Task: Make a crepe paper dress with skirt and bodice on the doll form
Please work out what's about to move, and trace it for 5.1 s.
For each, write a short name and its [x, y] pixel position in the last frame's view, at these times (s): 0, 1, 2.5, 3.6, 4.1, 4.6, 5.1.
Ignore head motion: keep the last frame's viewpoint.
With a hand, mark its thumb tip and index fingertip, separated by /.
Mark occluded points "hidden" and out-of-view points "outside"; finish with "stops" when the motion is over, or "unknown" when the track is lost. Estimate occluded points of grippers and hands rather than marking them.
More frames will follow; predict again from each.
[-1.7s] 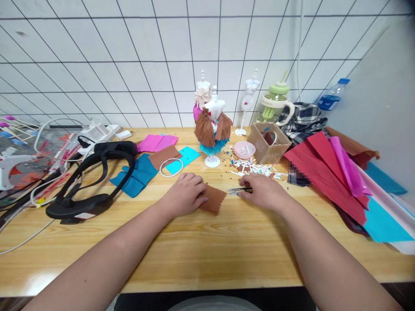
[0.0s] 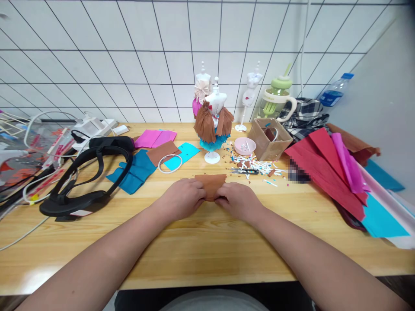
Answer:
brown crepe paper piece with zigzag edge: [211, 186] [213, 188] [210, 191] [210, 192] [212, 196] [213, 179] [209, 180]
left hand: [204, 199]/[203, 202] [203, 197]/[203, 201] [203, 194]/[203, 196] [200, 189]/[202, 189] [206, 197]/[206, 199] [206, 182]/[208, 173] [211, 185]/[212, 180]
right hand: [218, 200]/[218, 201] [220, 196]/[221, 200] [218, 195]/[221, 197] [221, 192]/[220, 195] [210, 199]/[212, 199] [214, 182]/[211, 184] [212, 181]/[209, 184]

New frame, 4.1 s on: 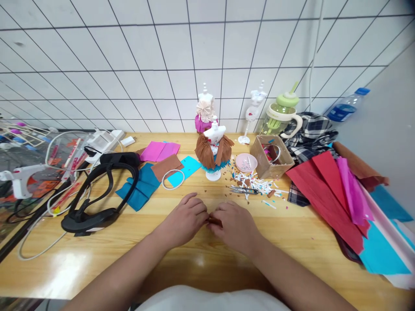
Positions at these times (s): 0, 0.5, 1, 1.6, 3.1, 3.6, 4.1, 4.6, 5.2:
brown crepe paper piece with zigzag edge: [211, 219] [212, 206] [208, 210] [209, 224] [212, 215] [200, 212] [199, 212] [200, 211] [203, 212]
left hand: [206, 220]/[206, 222] [206, 212]/[208, 201] [210, 215]/[212, 207] [202, 212]/[208, 209] [201, 214]/[209, 215] [200, 211]/[205, 211] [201, 210]/[204, 212] stops
right hand: [209, 224]/[211, 223] [213, 210]/[211, 211] [211, 211]/[208, 214] [212, 220]/[208, 218] [218, 212]/[218, 210] [226, 203]/[230, 205] [231, 202]/[230, 205] [208, 214]/[209, 218] [207, 212]/[209, 216]

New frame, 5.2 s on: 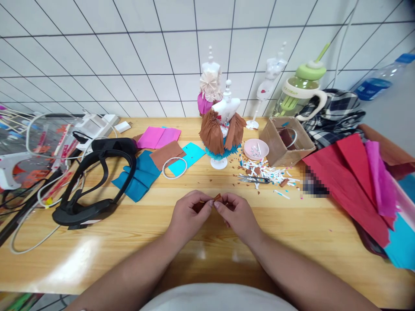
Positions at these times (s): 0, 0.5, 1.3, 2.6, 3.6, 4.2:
brown crepe paper piece with zigzag edge: [209, 203] [213, 201] [214, 201] [217, 200] [212, 217] [207, 223]
left hand: [211, 202]/[213, 204] [212, 202]/[214, 204] [209, 201]/[210, 206] [217, 203]/[219, 207] [213, 201]/[214, 202] [220, 213]/[218, 209]
right hand: [214, 203]/[216, 207] [215, 203]/[216, 208] [216, 208]/[217, 210] [222, 203]/[220, 203] [220, 204]/[217, 204] [220, 207]/[217, 197]

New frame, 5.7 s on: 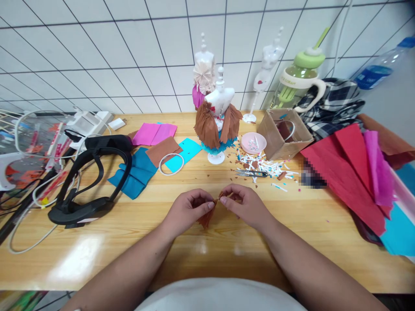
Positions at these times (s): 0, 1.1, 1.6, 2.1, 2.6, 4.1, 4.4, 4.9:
brown crepe paper piece with zigzag edge: [206, 216] [213, 203] [208, 204] [213, 213] [215, 205] [218, 215] [220, 209] [219, 215]
thin white tape roll: [171, 164] [171, 164] [171, 164] [171, 164] [171, 164] [169, 163] [169, 165] [212, 192]
left hand: [216, 204]/[213, 205] [205, 191]/[213, 191] [202, 188]/[203, 185] [216, 209]/[210, 204] [214, 208]/[208, 199] [170, 178]/[171, 172] [171, 173]/[170, 175] [213, 214]/[218, 210]
right hand: [221, 198]/[222, 198] [217, 197]/[215, 197] [217, 200]/[216, 192] [212, 202]/[215, 201] [224, 187]/[226, 191] [227, 200]/[220, 177] [229, 193]/[224, 176] [219, 207]/[219, 186]

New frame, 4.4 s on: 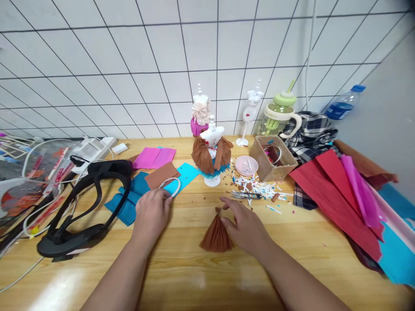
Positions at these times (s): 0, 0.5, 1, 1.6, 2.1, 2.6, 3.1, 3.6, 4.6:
thin white tape roll: [169, 189] [209, 217] [206, 213] [201, 215] [203, 209] [176, 196] stops
short white tape strip: hidden hidden hidden hidden [210, 232] [216, 222] [212, 231] [213, 217] [206, 229]
left hand: [170, 197]/[169, 198] [210, 241]/[215, 236] [207, 237]/[218, 224] [206, 235]/[213, 225] [192, 219]/[198, 219] [194, 212]/[197, 208] [209, 233]/[212, 236] [207, 229]/[217, 220] [202, 229]/[212, 229]
right hand: [227, 217]/[221, 199] [216, 233]/[216, 211] [216, 230]/[215, 221] [217, 226]/[215, 214] [219, 231]/[214, 233] [221, 221]/[221, 225] [219, 223]/[219, 225] [218, 226]/[213, 223] [212, 232]/[205, 231]

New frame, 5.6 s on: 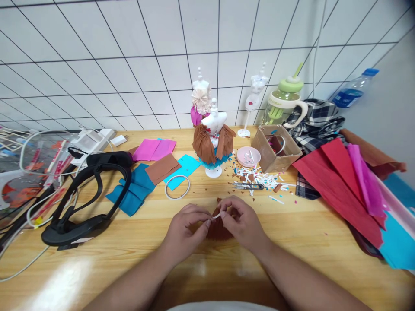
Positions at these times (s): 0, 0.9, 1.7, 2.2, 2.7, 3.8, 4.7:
brown crepe paper piece with zigzag edge: [218, 228] [218, 228] [218, 228] [218, 231] [203, 241] [201, 241] [199, 239]
short white tape strip: [216, 216] [262, 174] hidden hidden hidden hidden hidden
left hand: [210, 222]/[216, 224] [209, 222]/[217, 221] [211, 224]/[217, 214] [212, 222]/[214, 210] [213, 223]/[213, 226] [212, 221]/[216, 222] [209, 216]/[212, 220]
right hand: [220, 215]/[222, 215] [260, 180]/[260, 175] [219, 216]/[217, 219] [225, 206]/[220, 178] [223, 213]/[220, 187] [219, 216]/[213, 215] [218, 222]/[206, 215]

